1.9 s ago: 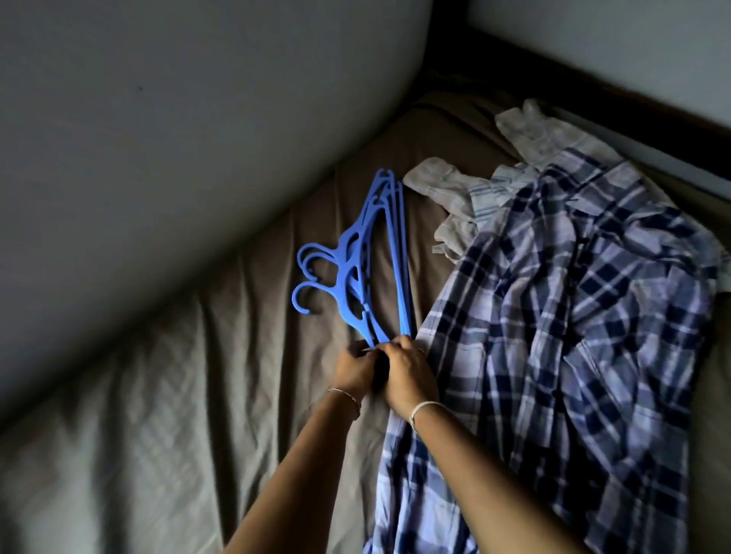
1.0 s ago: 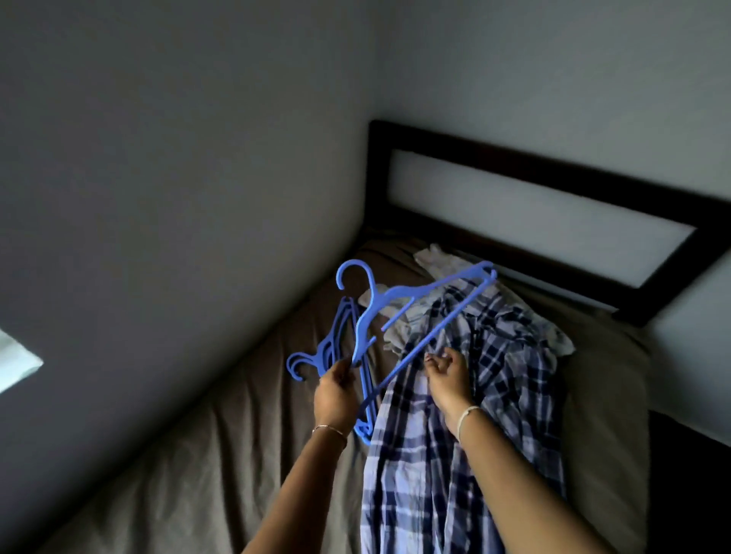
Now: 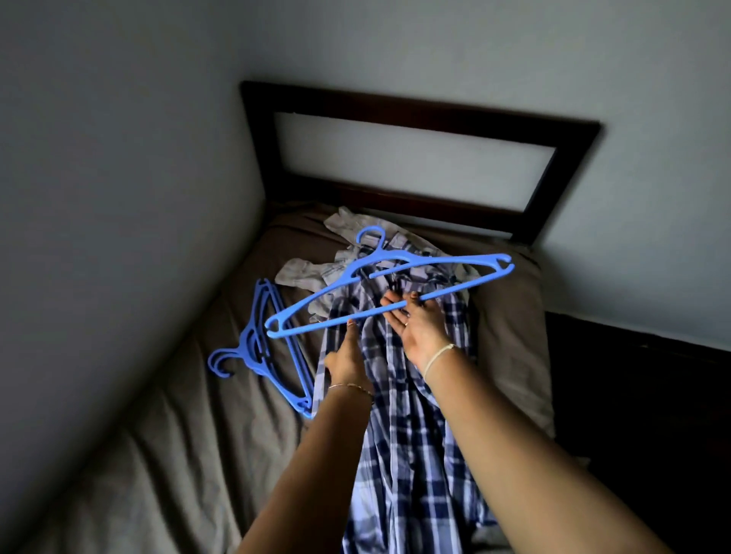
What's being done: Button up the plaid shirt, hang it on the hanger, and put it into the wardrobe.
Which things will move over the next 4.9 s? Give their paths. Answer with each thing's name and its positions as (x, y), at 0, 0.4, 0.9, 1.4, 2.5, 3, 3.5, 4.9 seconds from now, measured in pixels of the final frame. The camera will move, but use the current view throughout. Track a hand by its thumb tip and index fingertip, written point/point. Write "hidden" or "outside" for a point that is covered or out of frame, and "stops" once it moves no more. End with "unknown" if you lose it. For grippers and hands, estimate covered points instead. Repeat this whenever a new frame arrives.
blue plastic hanger: (385, 274) (394, 269) (381, 256) (333, 273) (392, 245) (395, 257) (389, 257) (399, 248)
navy and white plaid shirt: (400, 400) (400, 400) (400, 400) (388, 362) (409, 347) (407, 356) (393, 359) (393, 358)
left hand: (355, 323)/(355, 341) (403, 300)/(404, 291) (390, 285)/(393, 281) (346, 297)/(346, 297) (405, 273)/(404, 269) (417, 283)/(414, 281) (392, 302)/(384, 293) (386, 286)/(384, 281)
right hand: (408, 295)/(404, 295) (420, 291)/(414, 288) (402, 296)/(403, 288) (417, 308)/(412, 293) (450, 244)/(449, 253) (435, 277)/(433, 271) (420, 287)/(401, 271) (418, 290)/(411, 290)

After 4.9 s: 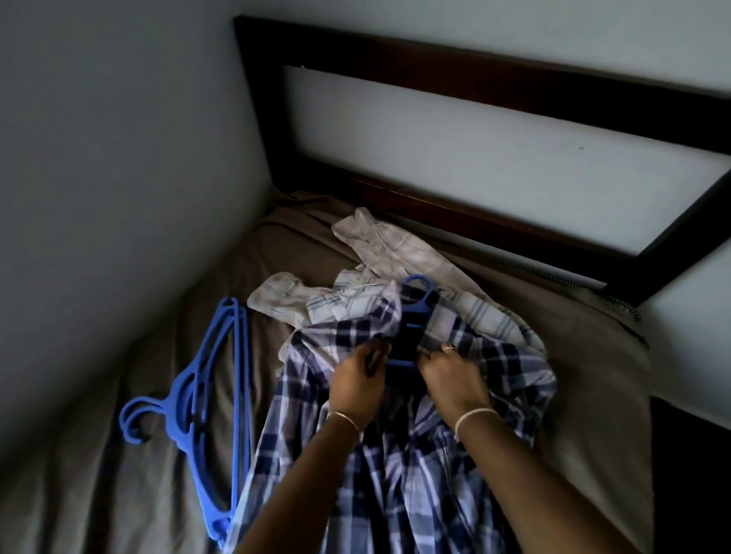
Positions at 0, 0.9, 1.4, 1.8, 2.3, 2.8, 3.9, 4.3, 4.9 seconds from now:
navy and white plaid shirt: (394, 428) (409, 437) (400, 442) (400, 450) (394, 458) (401, 461) (401, 469) stops
left hand: (386, 359)/(386, 346) (402, 370)/(400, 359) (405, 387)/(397, 379) (399, 388)/(399, 389) (393, 399)/(395, 382) (416, 410)/(414, 398) (418, 414)/(416, 403) (411, 415)/(410, 400) (417, 405)/(415, 405)
right hand: (439, 371)/(428, 365) (447, 374)/(442, 361) (434, 379)/(428, 389) (435, 384)/(424, 385) (422, 405)/(427, 397) (437, 411)/(426, 403) (420, 416)/(421, 420) (427, 408)/(430, 406) (429, 408)/(431, 402)

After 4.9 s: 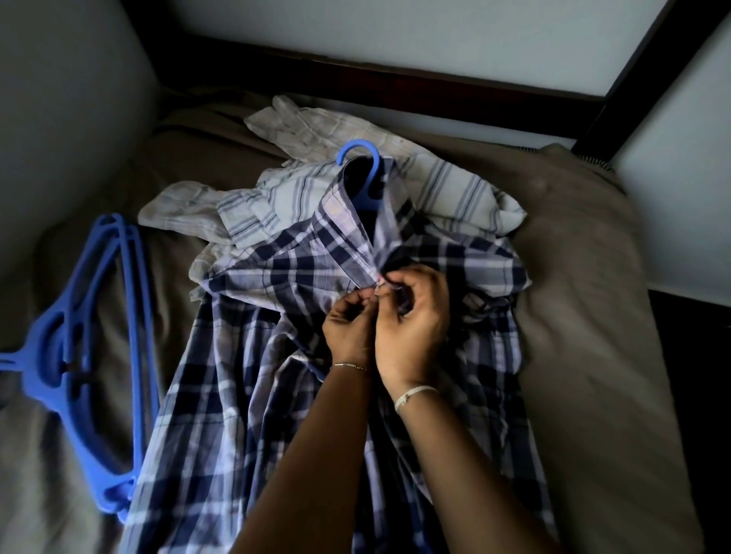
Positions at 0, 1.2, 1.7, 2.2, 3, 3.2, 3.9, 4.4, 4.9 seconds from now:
left hand: (379, 299)/(375, 295) (371, 305)/(373, 297) (366, 306)/(371, 300) (370, 307)/(372, 300) (370, 308)/(370, 305) (368, 308)/(367, 310) (376, 303)/(367, 304) (364, 302)/(368, 308) (358, 303)/(362, 305)
right hand: (392, 285)/(393, 276) (378, 297)/(375, 292) (377, 302)/(373, 294) (380, 294)/(378, 297) (372, 306)/(378, 304) (374, 308)/(377, 302) (376, 314)/(377, 305) (374, 304)/(376, 302) (378, 301)/(376, 300)

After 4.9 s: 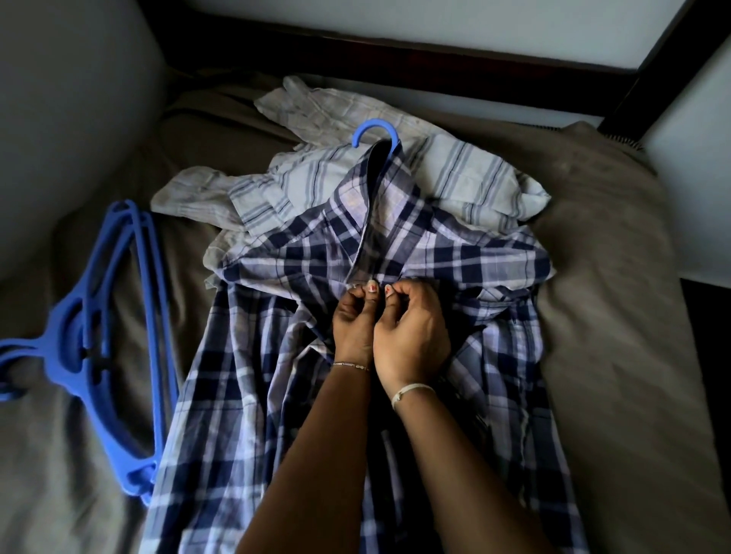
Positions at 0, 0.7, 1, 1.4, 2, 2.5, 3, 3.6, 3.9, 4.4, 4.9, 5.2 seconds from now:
navy and white plaid shirt: (373, 366) (378, 368) (380, 368) (381, 366) (383, 369) (375, 407) (376, 445) (379, 467) (395, 459) (379, 403) (372, 414) (371, 425)
left hand: (374, 291)/(377, 292) (375, 287)/(386, 294) (389, 296)/(388, 296) (383, 292)/(390, 297) (384, 298)/(381, 296) (370, 424)/(367, 386) (351, 412)/(329, 420) (351, 445)/(348, 428) (392, 412)/(373, 398) (376, 368)/(359, 351) (378, 362)/(368, 350) (377, 360)/(372, 363)
right hand: (395, 288)/(393, 287) (391, 294)/(390, 289) (403, 290)/(403, 287) (393, 294)/(390, 295) (396, 327)/(393, 299) (418, 427)/(423, 386) (446, 405)/(448, 396) (457, 457)/(457, 405) (455, 441)/(471, 426) (441, 370)/(442, 317) (419, 377)/(432, 349) (411, 371)/(412, 353)

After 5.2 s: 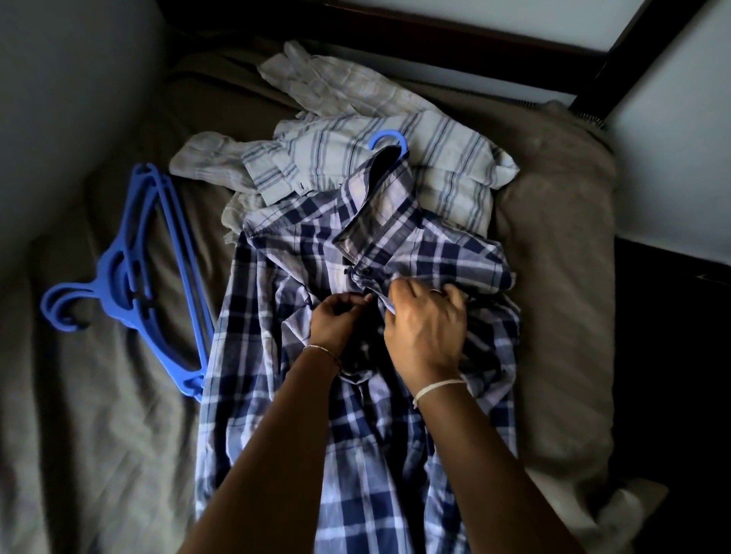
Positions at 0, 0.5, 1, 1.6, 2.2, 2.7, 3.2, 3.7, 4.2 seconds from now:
blue plastic hanger: (392, 135) (399, 135) (373, 44) (371, 74) stops
navy and white plaid shirt: (365, 348) (369, 346) (387, 286) (373, 282) (369, 292) (366, 292) (373, 280) stops
left hand: (371, 302)/(367, 305) (419, 215)/(419, 161) (421, 120)/(430, 110) (418, 209)/(388, 199) (424, 245)/(432, 259) (414, 252)/(418, 233) (379, 235)/(374, 231) (377, 236)/(375, 237) (381, 260)/(382, 256)
right hand: (396, 308)/(398, 294) (389, 309)/(388, 301) (418, 277)/(419, 248) (425, 284)/(440, 251) (433, 289)/(448, 272) (419, 284)/(420, 264) (391, 233)/(397, 233) (389, 241)/(390, 236) (383, 250)/(385, 248)

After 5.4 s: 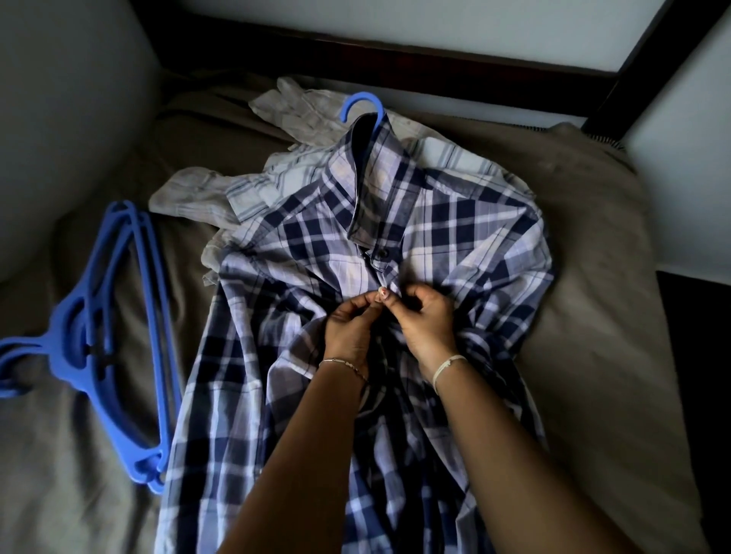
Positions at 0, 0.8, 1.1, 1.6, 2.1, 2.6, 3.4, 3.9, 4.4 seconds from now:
right hand: (377, 288)/(386, 295) (391, 293)/(397, 294) (393, 291)/(394, 301) (398, 294)/(393, 300) (393, 291)/(396, 294) (387, 300)/(392, 298) (384, 302)/(387, 295) (379, 306)/(386, 300) (378, 307)/(385, 300)

